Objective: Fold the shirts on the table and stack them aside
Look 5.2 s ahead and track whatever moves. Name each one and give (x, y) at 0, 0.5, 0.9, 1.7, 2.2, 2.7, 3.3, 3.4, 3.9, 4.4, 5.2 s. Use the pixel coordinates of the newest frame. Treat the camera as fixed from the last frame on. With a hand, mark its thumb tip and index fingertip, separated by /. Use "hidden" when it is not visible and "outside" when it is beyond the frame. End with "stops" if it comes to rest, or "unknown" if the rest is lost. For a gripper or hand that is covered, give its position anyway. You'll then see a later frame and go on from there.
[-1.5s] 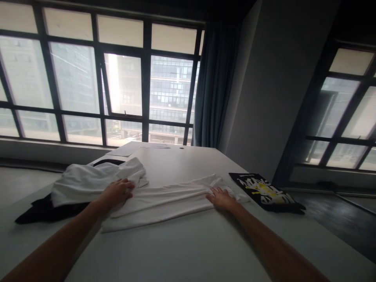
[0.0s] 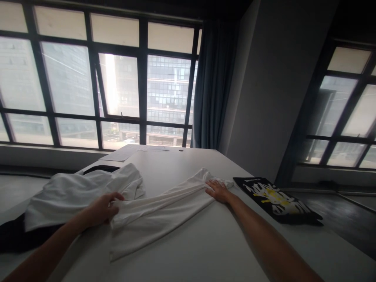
white T-shirt: (167, 208) (170, 201) (177, 202) (197, 213) (198, 214) (195, 212) (194, 213) (194, 213) (194, 214) (196, 215) (197, 217)
left hand: (118, 209)/(123, 202) (126, 214)/(129, 212) (141, 224)/(143, 219) (179, 245)/(187, 240) (179, 226)/(181, 230) (178, 225)/(182, 226) (176, 220)/(179, 218) (174, 219)/(176, 220) (178, 233)/(178, 237) (185, 266)/(184, 253) (182, 249)/(179, 250)

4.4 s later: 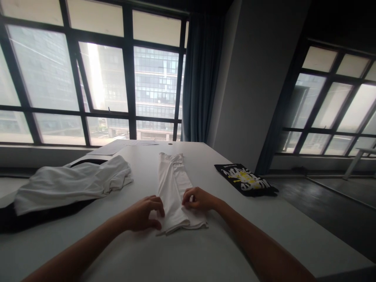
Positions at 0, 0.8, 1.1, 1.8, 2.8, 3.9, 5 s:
white T-shirt: (175, 191) (175, 192) (176, 190) (174, 189) (174, 188) (172, 185) (173, 198)
left hand: (163, 226)/(163, 218) (161, 214)/(160, 216) unknown
right hand: (188, 207)/(183, 207) (197, 211)/(197, 210) (191, 183)/(190, 185) (190, 193)/(188, 192) (195, 195)/(184, 189) (184, 174)/(185, 170) (181, 189)/(190, 188)

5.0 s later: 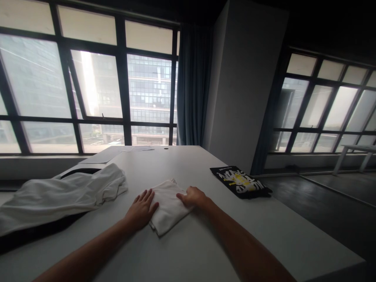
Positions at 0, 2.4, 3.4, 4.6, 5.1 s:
white T-shirt: (168, 206) (236, 177) (237, 180) stops
larger white T-shirt: (63, 197) (63, 197) (104, 195) (152, 194) (143, 189)
left hand: (157, 202)/(154, 192) (137, 189)/(137, 183) (136, 223)/(146, 193) unknown
right hand: (176, 196)/(186, 194) (216, 177)/(218, 172) (177, 173)/(177, 181) (195, 184)/(194, 178) (210, 190)/(208, 191)

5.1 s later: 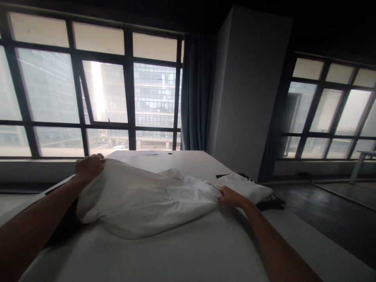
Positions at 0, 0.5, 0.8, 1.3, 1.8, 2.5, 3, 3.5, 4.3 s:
larger white T-shirt: (147, 197) (158, 206) (163, 196) (158, 196) (169, 209) (167, 208) (153, 230) (150, 215) (157, 206)
right hand: (217, 201)/(214, 201) (201, 201)/(198, 191) (196, 194)/(198, 193) (199, 184)/(197, 180) (214, 196)/(209, 195) (200, 207)/(199, 200) (195, 190)/(199, 193) (180, 175)/(175, 172) (181, 178)/(186, 174)

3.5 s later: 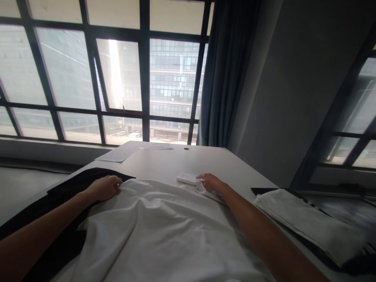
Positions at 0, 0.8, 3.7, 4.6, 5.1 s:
larger white T-shirt: (164, 231) (172, 217) (176, 224) (177, 211) (177, 230)
left hand: (120, 193)/(122, 189) (142, 186)/(138, 180) (86, 219)/(91, 212) unknown
right hand: (203, 183)/(196, 177) (205, 187)/(210, 180) (269, 248)/(264, 229) (272, 251)/(267, 231) (277, 257)/(270, 234)

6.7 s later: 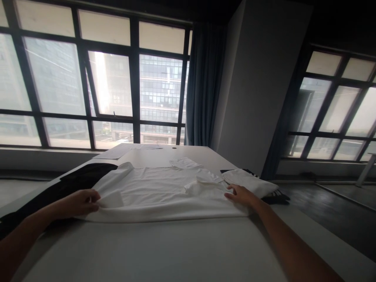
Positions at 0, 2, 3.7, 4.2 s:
larger white T-shirt: (164, 193) (152, 196) stops
left hand: (95, 212)/(97, 204) (102, 192)/(101, 187) (75, 218)/(77, 213) (97, 192)/(87, 194)
right hand: (229, 200)/(230, 194) (194, 185)/(193, 182) (191, 179)/(193, 177) (191, 178)/(194, 178)

